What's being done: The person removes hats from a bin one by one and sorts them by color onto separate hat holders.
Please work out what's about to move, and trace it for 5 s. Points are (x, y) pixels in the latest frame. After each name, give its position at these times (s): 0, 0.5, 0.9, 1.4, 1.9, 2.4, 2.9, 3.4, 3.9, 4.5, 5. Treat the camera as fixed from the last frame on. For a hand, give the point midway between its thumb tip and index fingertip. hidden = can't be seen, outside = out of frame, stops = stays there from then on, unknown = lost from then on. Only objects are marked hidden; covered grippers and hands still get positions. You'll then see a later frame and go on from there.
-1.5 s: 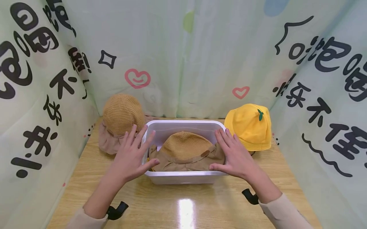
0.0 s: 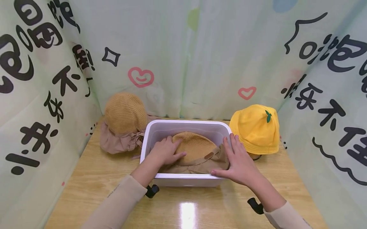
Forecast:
tan knit sun hat with cloth brim: (192, 151) (192, 151) (192, 152) (192, 150) (190, 141) (170, 138) (157, 133) (149, 126) (141, 117) (130, 111) (124, 111)
left hand: (189, 145) (186, 140) (183, 138) (184, 131) (181, 120) (163, 109) (148, 104) (137, 94) (125, 84) (115, 80) (109, 79)

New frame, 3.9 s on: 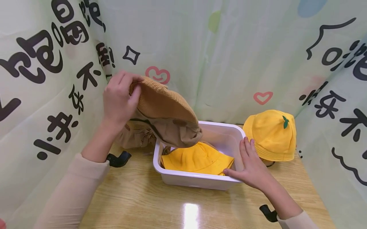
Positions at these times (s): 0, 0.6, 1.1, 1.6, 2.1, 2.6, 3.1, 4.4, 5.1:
tan knit sun hat with cloth brim: (164, 111) (155, 106) (150, 106) (146, 106) (143, 110) (144, 111) (150, 113) (133, 97) (135, 101)
left hand: (146, 81) (136, 77) (130, 76) (131, 74) (137, 74) (140, 74) (155, 87) (123, 76) (123, 80)
right hand: (237, 154) (234, 151) (199, 111) (168, 93) (157, 89) (159, 90) (164, 87) (159, 75) (159, 81)

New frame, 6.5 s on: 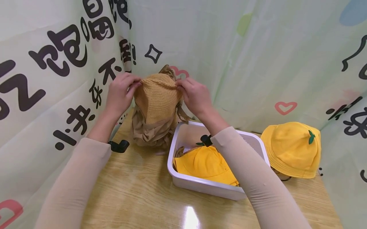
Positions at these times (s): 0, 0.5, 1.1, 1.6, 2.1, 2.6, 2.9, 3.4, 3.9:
tan knit sun hat with cloth brim: (158, 104) (152, 107) (154, 111) (155, 110) (161, 110) (158, 109) (154, 110) stops
left hand: (147, 83) (145, 87) (155, 93) (167, 99) (171, 102) (169, 101) (167, 103) (163, 104) (161, 109)
right hand: (182, 87) (178, 91) (177, 95) (173, 95) (177, 98) (170, 97) (168, 99) (165, 100) (165, 105)

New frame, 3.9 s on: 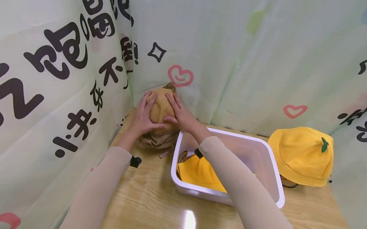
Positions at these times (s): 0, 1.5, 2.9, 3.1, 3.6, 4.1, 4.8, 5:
yellow bucket hat with green sprout: (200, 173) (200, 173) (200, 173) (200, 173) (200, 173) (200, 173) (224, 176) (224, 176)
left hand: (167, 109) (171, 111) (185, 133) (190, 144) (201, 164) (202, 167) unknown
right hand: (170, 106) (172, 109) (206, 124) (211, 130) (217, 146) (220, 152) stops

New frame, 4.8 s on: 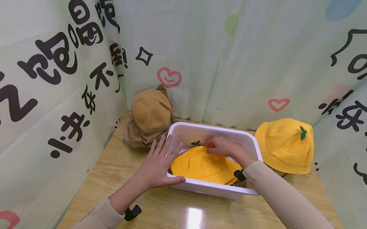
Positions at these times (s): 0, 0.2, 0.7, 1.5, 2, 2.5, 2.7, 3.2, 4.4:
yellow bucket hat with green sprout: (205, 165) (205, 165) (205, 166) (205, 163) (206, 160) (207, 159) (207, 157) (209, 148) (227, 131)
right hand: (209, 148) (208, 148) (210, 151) (208, 147) (211, 142) (213, 141) (214, 140) (219, 134) (245, 116)

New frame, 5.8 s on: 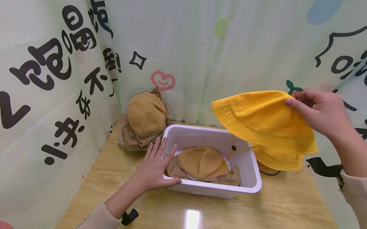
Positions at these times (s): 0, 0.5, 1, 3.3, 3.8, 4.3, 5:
yellow bucket hat with green sprout: (266, 120) (283, 121) (301, 122) (333, 123) (324, 121) (315, 124) (311, 123)
right hand: (291, 102) (314, 101) (336, 101) outside (358, 96) (346, 104) (346, 101)

